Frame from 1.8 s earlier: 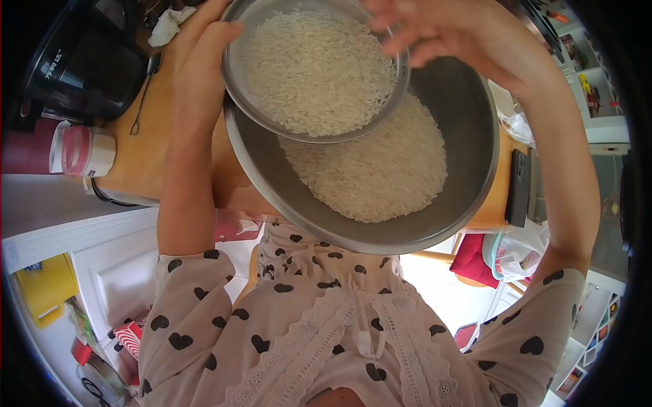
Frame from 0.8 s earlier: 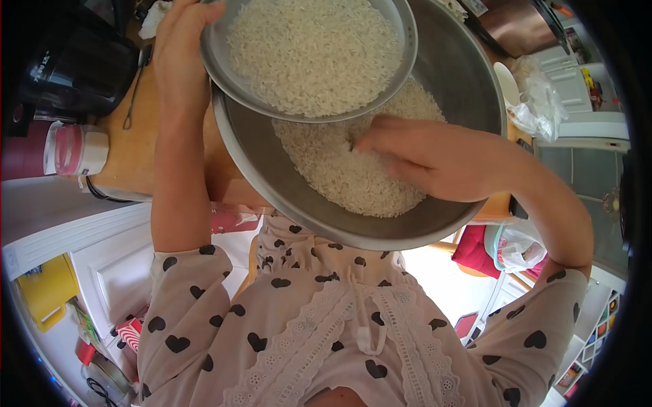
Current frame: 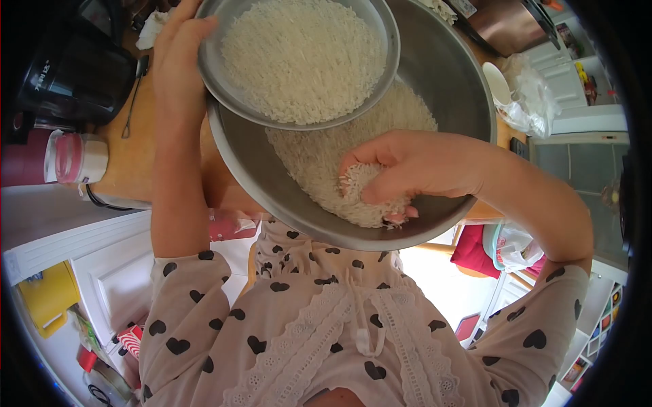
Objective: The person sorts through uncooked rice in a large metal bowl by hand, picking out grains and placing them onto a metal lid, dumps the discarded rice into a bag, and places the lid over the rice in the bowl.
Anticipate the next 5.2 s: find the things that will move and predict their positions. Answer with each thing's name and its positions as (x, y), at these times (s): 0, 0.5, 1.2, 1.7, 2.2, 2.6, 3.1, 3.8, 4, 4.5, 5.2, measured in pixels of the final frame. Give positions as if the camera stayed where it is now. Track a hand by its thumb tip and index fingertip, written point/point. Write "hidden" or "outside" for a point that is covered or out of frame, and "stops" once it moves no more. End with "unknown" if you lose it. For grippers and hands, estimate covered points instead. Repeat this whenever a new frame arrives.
round metal lid: (298, 51) (302, 47) (301, 43) (299, 43) (302, 48) (300, 47) (300, 52) (302, 37) (304, 37) (303, 42) (303, 46)
left hand: (219, 22)/outside (213, 24)/outside (205, 22)/outside (208, 18)/outside (211, 20)/outside (211, 23)/outside (215, 21)/outside (202, 21)/outside (205, 19)/outside (207, 21)/outside (208, 23)/outside
right hand: (368, 206)/(355, 201) (311, 11)/(286, 23) (372, 141)/(345, 121) (417, 139)/(398, 124) (350, 205)/(345, 177) (380, 181)/(384, 202) outside (387, 151)/(360, 111) (364, 199)/(326, 171) (405, 151)/(408, 132) (382, 189)/(383, 208)

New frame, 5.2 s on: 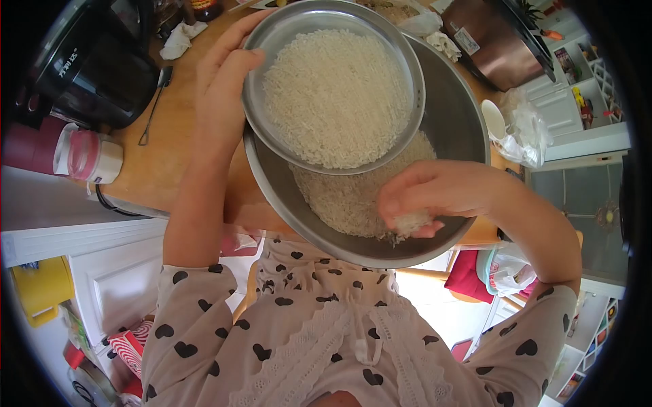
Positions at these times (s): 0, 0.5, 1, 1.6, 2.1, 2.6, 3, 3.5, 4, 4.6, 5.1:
right hand: (392, 216)/(390, 233) (334, 103)/(323, 112) (431, 52)/(393, 49) (345, 86)/(299, 37) (355, 82)/(311, 36) (392, 65)/(361, 19) (364, 159)/(298, 129) (356, 115)/(306, 76) (430, 129)/(387, 102) (401, 70)/(356, 31) (421, 164)/(385, 156)

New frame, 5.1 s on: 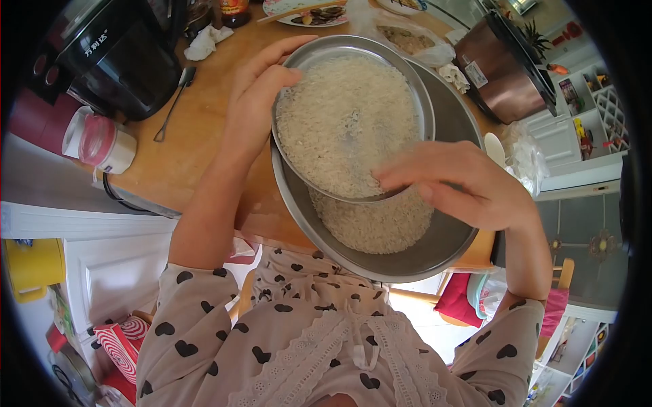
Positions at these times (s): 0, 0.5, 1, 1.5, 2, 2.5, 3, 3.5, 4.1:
round metal lid: (352, 118) (351, 118) (353, 118) (357, 109) (352, 100) (352, 109) stops
left hand: (294, 71)/(319, 42) (290, 70)/(315, 43) (290, 72)/(315, 44) (288, 68)/(307, 35) (279, 63)/(292, 31) (290, 70)/(308, 29) (294, 70)/(311, 29) (287, 67)/(301, 36) (288, 71)/(304, 38)
right hand: (430, 190)/(399, 181) (393, 219)/(351, 199) (411, 112)/(374, 68) (466, 157)/(447, 141) (397, 225)/(372, 214) (402, 218)/(410, 207) (368, 229)/(364, 238) (421, 106)/(379, 99) (424, 184)/(417, 167)

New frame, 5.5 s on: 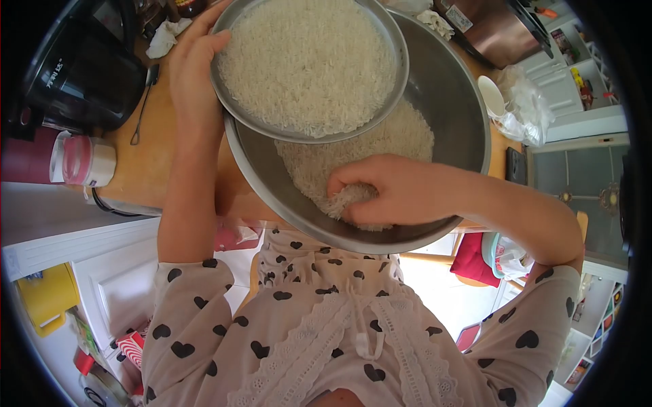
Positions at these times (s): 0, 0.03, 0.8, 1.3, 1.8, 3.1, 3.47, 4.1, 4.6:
right hand: (349, 218)/(340, 200) (351, 212)/(341, 201) outside/(360, 0) (376, 164)/(354, 137) (417, 147)/(410, 137) outside (425, 123)/(408, 107) (408, 168)/(393, 157) (349, 207)/(344, 180)

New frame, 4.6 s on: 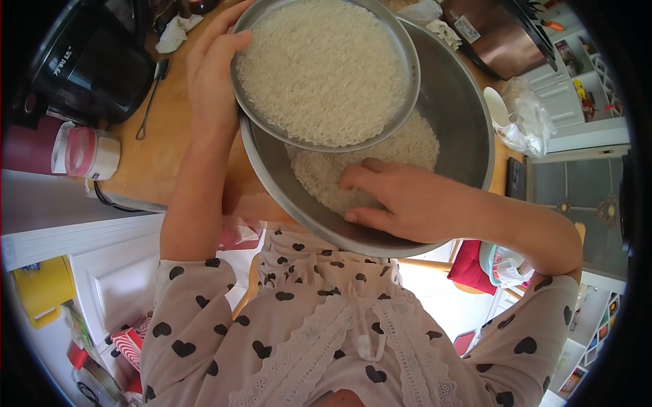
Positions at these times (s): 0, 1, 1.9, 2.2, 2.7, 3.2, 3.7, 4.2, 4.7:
round metal lid: (325, 69) (325, 67) (386, 94) (392, 89) (408, 101) (408, 103) (399, 103) (395, 106) (406, 110)
left hand: (242, 35)/(255, 4) (245, 34)/(262, 4) (319, 51)/(321, 20) (382, 84)/(397, 48) (429, 87)/(444, 68) (427, 150)/(438, 140) (407, 81)/(419, 69) (456, 210)/(458, 188) (479, 102)/(452, 73)
right hand: (359, 211)/(354, 185) outside (460, 85)/(430, 61) (466, 84)/(440, 57) (482, 99)/(456, 66) (484, 101)/(451, 65) (478, 98)/(450, 67) (475, 99)/(448, 69) (479, 102)/(450, 69)

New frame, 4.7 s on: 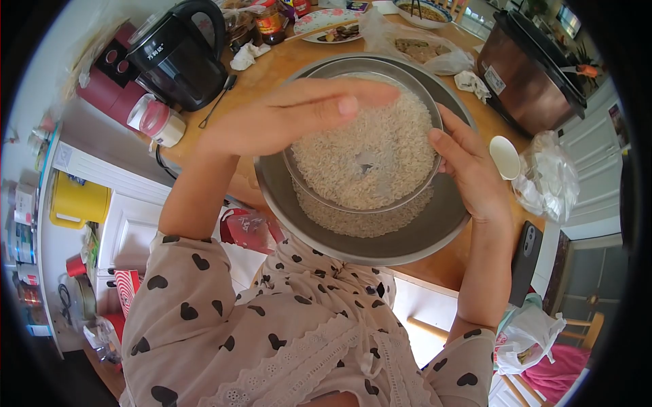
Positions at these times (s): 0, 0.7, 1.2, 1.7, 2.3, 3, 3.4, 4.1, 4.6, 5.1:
round metal lid: (365, 135) (361, 138) (359, 136) (358, 136) (350, 114) (342, 109) (199, 141) (220, 252) (245, 240) (246, 233)
left hand: (361, 107)/(388, 99) (322, 158)/(342, 162) (321, 73)/(339, 59) (304, 88)/(309, 102) (285, 81)/(298, 89) (264, 78)/(283, 85) (136, 145)/(158, 139) (195, 246)/(202, 242) (230, 251)/(233, 249) (230, 239)/(229, 241)
right hand: (435, 129)/(420, 103) (433, 129)/(418, 104) (433, 129)/(421, 106) (436, 123)/(428, 101) (444, 116)/(431, 94) (453, 112)/(440, 90) (470, 109)/(456, 89) (490, 108)/(474, 90) (500, 110)/(477, 97) (495, 115)/(472, 99)

